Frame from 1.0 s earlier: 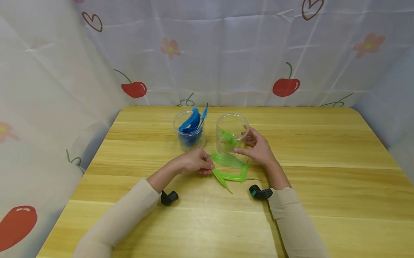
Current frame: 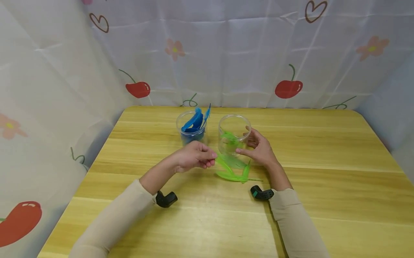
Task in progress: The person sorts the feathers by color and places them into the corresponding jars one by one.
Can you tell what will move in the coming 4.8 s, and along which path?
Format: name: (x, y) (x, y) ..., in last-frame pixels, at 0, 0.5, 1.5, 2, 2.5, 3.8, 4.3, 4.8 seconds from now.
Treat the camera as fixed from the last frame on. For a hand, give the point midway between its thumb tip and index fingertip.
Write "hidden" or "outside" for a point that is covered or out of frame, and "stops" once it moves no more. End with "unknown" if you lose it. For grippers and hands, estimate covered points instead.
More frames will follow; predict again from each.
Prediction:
slim green feather: (226, 166) (227, 154) (222, 127) (226, 132) (230, 137) hidden hidden hidden
left hand: (217, 159) (218, 147) (212, 125) (216, 126) (218, 143) (221, 173) stops

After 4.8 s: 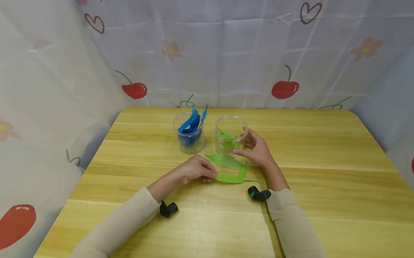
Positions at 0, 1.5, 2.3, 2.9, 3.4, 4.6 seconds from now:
long curved green feather: (231, 179) (230, 149) (218, 126) (224, 134) (226, 135) hidden
left hand: (218, 177) (212, 151) (206, 128) (212, 127) (210, 132) (214, 155)

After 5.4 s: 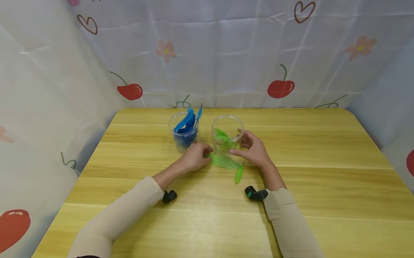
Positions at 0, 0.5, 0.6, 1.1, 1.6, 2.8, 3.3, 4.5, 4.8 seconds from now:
broad pale green feather: (224, 162) (225, 164) (224, 164) (224, 163) (233, 172) (225, 123) (220, 123) (217, 131) (221, 132)
left hand: (214, 156) (213, 161) (213, 162) (213, 168) (219, 177) (214, 131) (214, 125) (209, 133) (216, 135)

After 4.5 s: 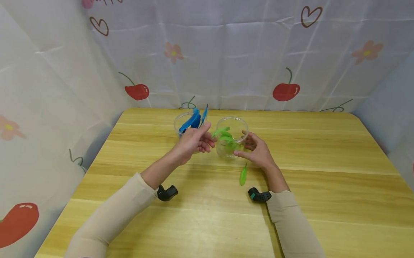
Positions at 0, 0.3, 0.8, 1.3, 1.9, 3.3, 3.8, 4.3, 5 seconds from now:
left hand: (215, 134) (221, 135) (221, 141) (224, 160) (238, 181) (246, 186) (247, 185) (242, 185) (243, 182)

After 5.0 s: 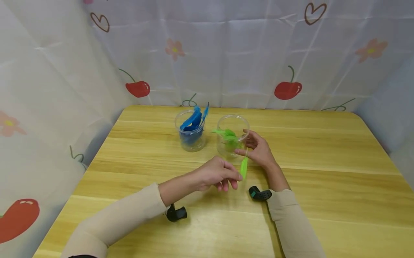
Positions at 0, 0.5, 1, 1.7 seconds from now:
small green feather: (244, 167) (248, 147) (246, 139) hidden
left hand: (243, 180) (251, 161) (252, 149) (248, 141)

